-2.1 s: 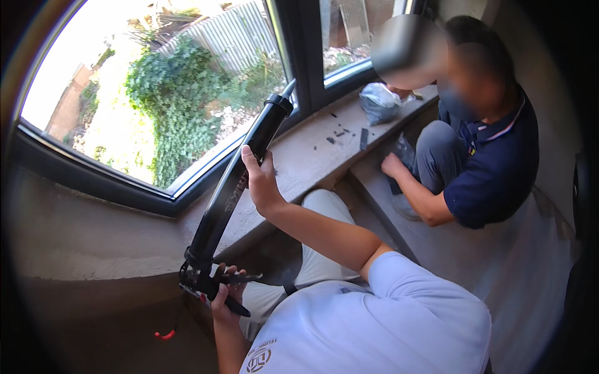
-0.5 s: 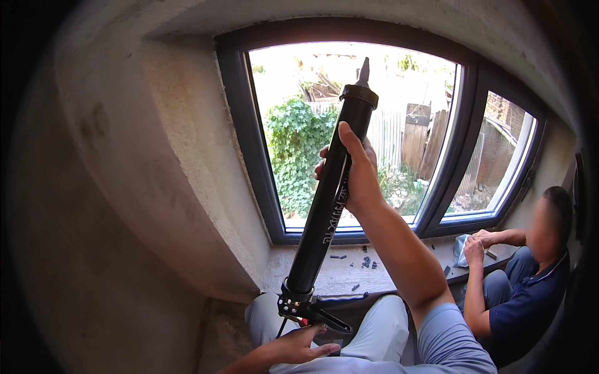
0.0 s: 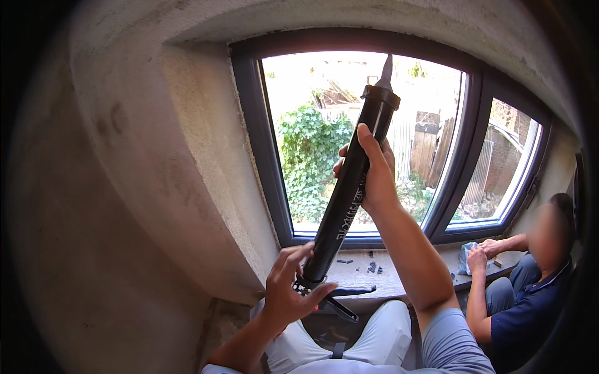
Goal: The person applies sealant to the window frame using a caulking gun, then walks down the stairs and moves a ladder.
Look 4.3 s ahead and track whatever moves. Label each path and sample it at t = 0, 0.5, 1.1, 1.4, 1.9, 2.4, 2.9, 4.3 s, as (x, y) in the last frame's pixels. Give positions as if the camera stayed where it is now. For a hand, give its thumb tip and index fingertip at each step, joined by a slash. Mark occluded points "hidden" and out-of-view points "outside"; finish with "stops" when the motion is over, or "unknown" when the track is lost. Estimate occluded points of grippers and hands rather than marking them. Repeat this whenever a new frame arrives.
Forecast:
black caulking gun: (344, 199) (334, 188) (312, 189) (300, 190) (284, 182) (282, 176) (282, 175) (304, 174)
left hand: (332, 285)/(310, 248) (344, 242)/(331, 231) (337, 228)/(319, 222) (323, 231)/(307, 224) (309, 220)/(296, 216) (307, 211)/(295, 209) (308, 209)/(296, 207) (328, 214)/(312, 209)
right hand: (364, 126)/(360, 138) (340, 190)/(359, 152) (345, 291)/(345, 258) (335, 289)/(338, 260) (334, 281)/(334, 251) (333, 274)/(335, 244) (331, 271)/(336, 243) (339, 277)/(350, 261)

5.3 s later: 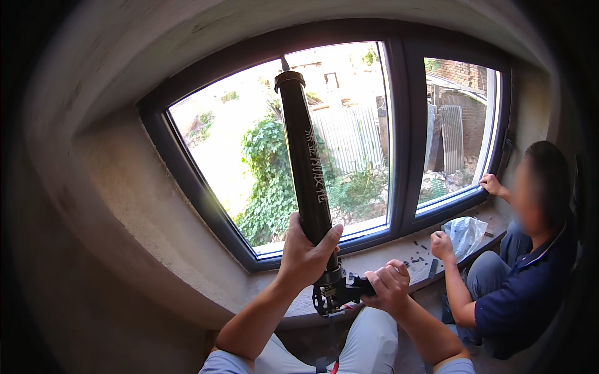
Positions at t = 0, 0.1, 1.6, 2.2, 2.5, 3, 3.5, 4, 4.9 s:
black caulking gun: (309, 182) (315, 181) (384, 162) (364, 161) (324, 154) (291, 126) (287, 109) (267, 96) (263, 95)
left hand: (339, 227)/(319, 223) (348, 225)/(328, 221) (405, 197)/(384, 191) (379, 190)/(351, 177) (347, 212)/(313, 159) (283, 265)/(246, 230) (249, 224)/(248, 180) (213, 196)/(245, 185) (198, 184)/(223, 195)
right hand: (358, 291)/(369, 276) (364, 289)/(376, 275) (384, 281)/(409, 246) (363, 119)/(356, 128) (333, 98)/(330, 108) (317, 71)/(312, 85) (335, 45)/(325, 59) (331, 37)/(322, 48) (345, 44)/(339, 56)

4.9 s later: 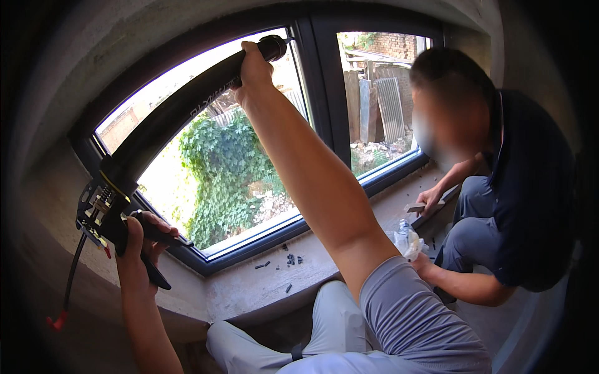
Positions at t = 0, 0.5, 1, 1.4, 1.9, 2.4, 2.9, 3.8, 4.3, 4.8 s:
black caulking gun: (168, 119) (186, 134) (225, 194) (251, 228) (260, 244) (266, 257) (264, 260) (272, 239) (267, 244) (267, 238)
left hand: (128, 218)/(152, 221) (148, 232)/(161, 245) (200, 274)/(200, 278) (227, 295)/(222, 294) (235, 304)/(230, 305) (243, 310)/(232, 307) (241, 308)/(233, 306) (230, 308)/(225, 307) (234, 316)/(230, 291) (224, 314)/(219, 299)
right hand: (247, 44)/(246, 55) (255, 65)/(250, 80) (275, 128)/(270, 139) (291, 168)/(286, 179) (297, 190)/(293, 201) (300, 206)/(295, 216) (301, 211)/(295, 221) (311, 197)/(301, 204) (298, 206)/(289, 219) (283, 237)/(297, 242)

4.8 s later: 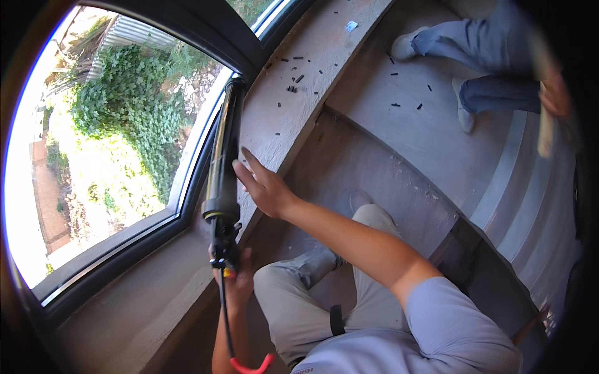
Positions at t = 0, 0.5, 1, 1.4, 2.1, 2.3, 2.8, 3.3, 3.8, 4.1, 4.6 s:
black caulking gun: (223, 168) (259, 143) (267, 127) (271, 127) (290, 142) (295, 135) (288, 126) (282, 123) (279, 132) (270, 143) (257, 163)
left hand: (247, 253)/(234, 246) (286, 245)/(255, 206) (311, 241)/(261, 184) (281, 256)/(263, 190) (263, 84)/(274, 97) (267, 85)/(273, 95) (267, 84)/(272, 94) (263, 82)/(270, 92) (259, 91)/(265, 102) (253, 101)/(259, 111) (244, 118)/(250, 127)
right hand: (239, 170)/(248, 152) (266, 297)/(273, 244) (270, 234)/(277, 214) (276, 235)/(285, 221) (312, 249)/(316, 217) (325, 243)/(328, 217) (310, 243)/(302, 218) (302, 235)/(294, 226) (305, 245)/(295, 244) (287, 260)/(288, 253) (268, 282)/(274, 271)

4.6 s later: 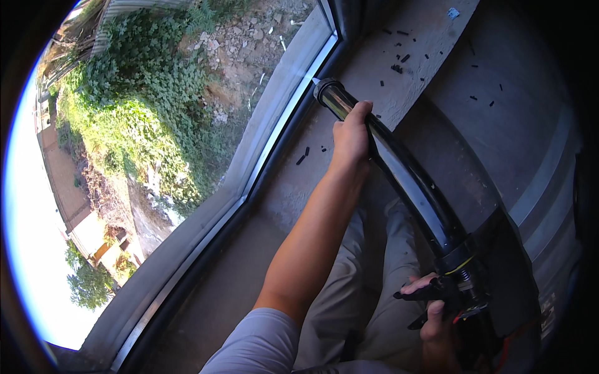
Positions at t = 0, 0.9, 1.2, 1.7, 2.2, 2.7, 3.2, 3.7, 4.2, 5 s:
black caulking gun: (408, 176) (370, 251) (410, 264) (486, 275) (537, 210) (555, 170) (550, 84) (502, 49) (490, 50) (473, 60)
left hand: (366, 103)/(367, 113) (318, 190)/(325, 199) (369, 212)/(368, 215) (494, 230)/(489, 228) (543, 160)/(539, 162) (557, 117)/(551, 121) (544, 72)/(536, 68) (498, 46)/(486, 36) (493, 52)/(476, 37) (488, 61)/(467, 43)
right hand: (440, 307)/(419, 286) (468, 323)/(421, 331) (442, 335)/(433, 320) (478, 328)/(477, 320) (535, 295)/(531, 279) (563, 257)/(563, 233) unknown

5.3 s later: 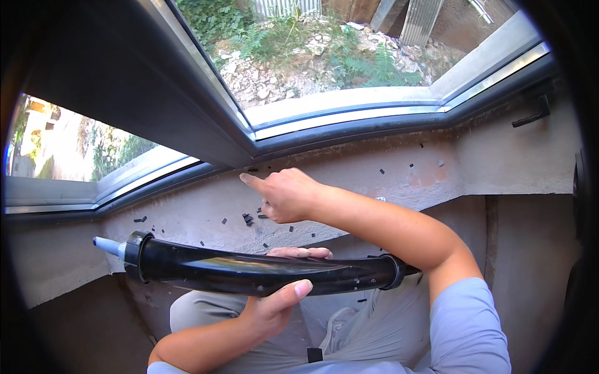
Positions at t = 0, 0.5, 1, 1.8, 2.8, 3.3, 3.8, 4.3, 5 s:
black caulking gun: (281, 275) (293, 274) (318, 270) (336, 274) hidden hidden hidden hidden (559, 220)
left hand: (306, 290)/(306, 254) (295, 289)/(299, 249) (302, 286)/(305, 245) (348, 314)/(358, 254) unknown
right hand: (278, 197)/(260, 162) (323, 166)/(301, 131) (423, 142)/(426, 113) (420, 292)/(434, 254) (482, 346)/(486, 308) unknown

